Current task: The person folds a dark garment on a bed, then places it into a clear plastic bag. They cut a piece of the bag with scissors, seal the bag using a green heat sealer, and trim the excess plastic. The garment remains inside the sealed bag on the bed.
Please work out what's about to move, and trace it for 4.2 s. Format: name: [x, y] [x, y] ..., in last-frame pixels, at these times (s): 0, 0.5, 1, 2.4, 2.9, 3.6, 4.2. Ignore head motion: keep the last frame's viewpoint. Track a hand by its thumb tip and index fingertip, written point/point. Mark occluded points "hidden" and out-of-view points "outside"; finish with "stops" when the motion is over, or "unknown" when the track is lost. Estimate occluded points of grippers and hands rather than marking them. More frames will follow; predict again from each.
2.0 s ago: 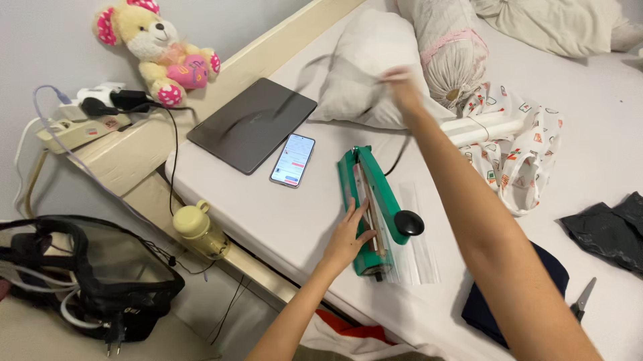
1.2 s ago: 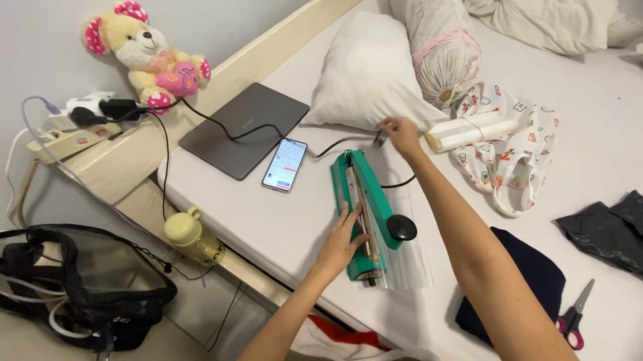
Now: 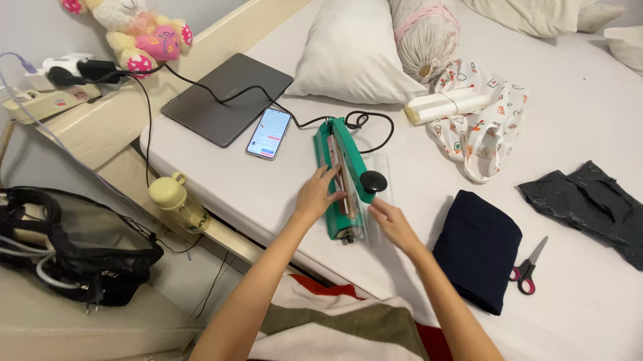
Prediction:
clear plastic bag: [373, 199] [376, 200] [376, 199] [379, 198] [380, 196] [382, 197] [388, 199]
left hand: [347, 195]/[338, 164] [347, 198]/[340, 166] [348, 198]/[341, 166] [346, 197]/[340, 166] [346, 197]/[336, 164] [347, 199]/[338, 165] [321, 208]/[315, 194]
right hand: [371, 207]/[367, 196] [366, 217]/[358, 200] [368, 213]/[358, 200] [349, 165]/[356, 148] [351, 165]/[360, 147] [353, 172]/[361, 152] [350, 176]/[357, 155]

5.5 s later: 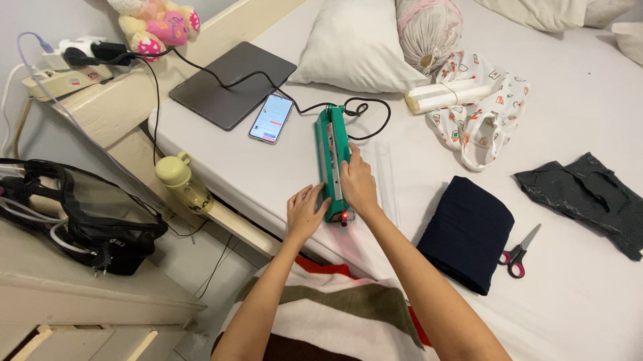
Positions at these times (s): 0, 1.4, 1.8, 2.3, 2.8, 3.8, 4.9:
left hand: [331, 200]/[323, 184] [331, 199]/[323, 184] [326, 204]/[313, 198] [344, 220]/[341, 229] [345, 222]/[342, 231] [320, 203]/[318, 201] [322, 212]/[322, 207]

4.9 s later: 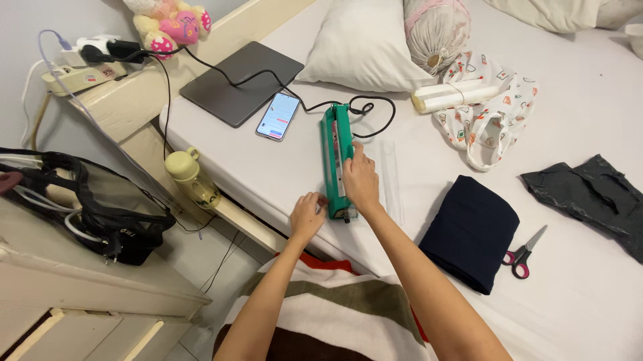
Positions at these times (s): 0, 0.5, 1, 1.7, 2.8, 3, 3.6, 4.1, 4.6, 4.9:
clear plastic bag: [387, 183] [387, 183] [387, 183] [387, 183] [383, 194] [385, 191] [385, 190] [380, 184] [377, 179] [362, 179]
left hand: [324, 207]/[324, 202] [325, 207]/[325, 201] [324, 208]/[325, 202] [334, 197]/[329, 198] [347, 209]/[343, 214] [340, 212]/[336, 216] [342, 204]/[346, 205] [355, 171]/[356, 175] [347, 150]/[351, 153] [338, 168]/[340, 169]
right hand: [348, 160]/[353, 144] [349, 160]/[353, 144] [349, 161]/[353, 146] [351, 161]/[356, 146] [362, 221]/[354, 226] [362, 213]/[359, 216] [373, 208]/[371, 211] [372, 201]/[367, 204] [367, 191]/[364, 195] [362, 204]/[358, 207]

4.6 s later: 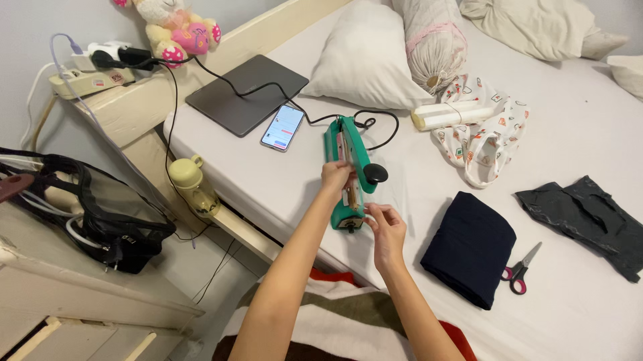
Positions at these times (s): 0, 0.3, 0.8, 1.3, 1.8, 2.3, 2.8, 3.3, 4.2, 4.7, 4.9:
clear plastic bag: [382, 195] [368, 194] [362, 220] [375, 243] [415, 267] [446, 265] [429, 282] [382, 258] [381, 225] stops
left hand: [353, 165]/[357, 168] [344, 183]/[346, 183] [329, 207]/[330, 205] [326, 219]/[300, 201] [351, 255]/[350, 264] [359, 282]/[355, 281] [366, 243]/[367, 234] [355, 216]/[356, 217] [362, 209]/[351, 182] [361, 211]/[349, 176] [361, 212]/[349, 176]
right hand: [374, 206]/[370, 210] [369, 219]/[364, 222] [381, 258]/[384, 266] [409, 269]/[406, 273] [470, 233]/[459, 230] [469, 201]/[466, 191] [414, 216]/[410, 211] [379, 201]/[376, 185] [371, 172]/[371, 173] stops

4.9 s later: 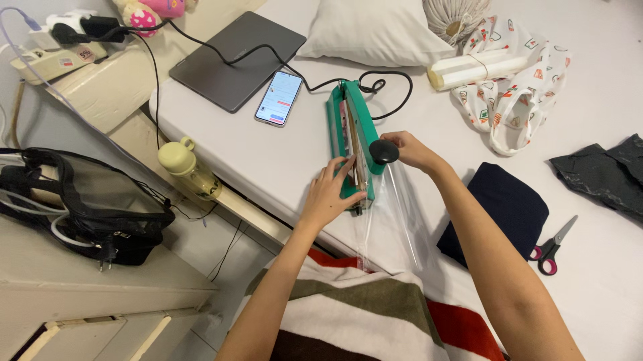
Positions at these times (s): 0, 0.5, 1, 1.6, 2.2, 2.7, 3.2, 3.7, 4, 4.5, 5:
clear plastic bag: [387, 213] [388, 213] [383, 215] [385, 216] [391, 218] [391, 226] [392, 226] [386, 232] stops
left hand: [368, 196]/[352, 157] [363, 194]/[355, 163] [366, 191]/[356, 159] [367, 193]/[355, 157] [364, 190]/[356, 158] [362, 190]/[355, 159] [363, 192]/[355, 159] [332, 175]/[326, 157] [328, 176]/[325, 165] [330, 175]/[329, 168] [333, 182]/[330, 180]
right hand: [377, 153]/[377, 154] [376, 150]/[371, 150] [378, 153]/[373, 153] [365, 154]/[374, 159] [366, 104]/[359, 99] [355, 139]/[361, 119] [356, 144]/[363, 122] [360, 149]/[367, 129] [360, 150]/[366, 131] stops

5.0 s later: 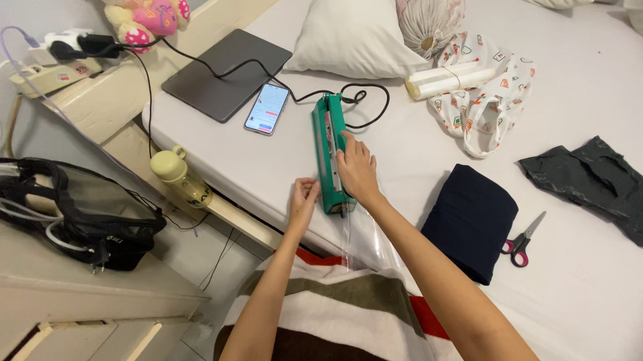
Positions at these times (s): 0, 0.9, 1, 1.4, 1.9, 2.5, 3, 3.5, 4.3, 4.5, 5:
green heat sealer: [333, 151] [332, 154] [331, 154] [332, 154] [336, 158] [354, 178] stops
clear plastic bag: [369, 231] [369, 231] [369, 231] [370, 232] [375, 229] [382, 224] [387, 250] [391, 254] [379, 274] [383, 276] [411, 242]
left hand: [317, 183]/[315, 181] [322, 191]/[329, 206] [327, 196]/[335, 212] [349, 215]/[353, 218] [352, 218]/[356, 219] [360, 214]/[363, 214] [367, 270]/[377, 241] [355, 260]/[365, 224] [398, 244]/[397, 239] [404, 238]/[401, 234] [407, 200]/[401, 199]
right hand: [340, 153]/[344, 135] [341, 154]/[345, 137] [341, 154]/[345, 137] [341, 155]/[345, 137] [346, 143]/[351, 127] [443, 199]/[428, 188] [474, 220]/[445, 205] [427, 236]/[450, 201] [413, 246]/[409, 248] [419, 246]/[414, 247] [483, 240]/[478, 239]

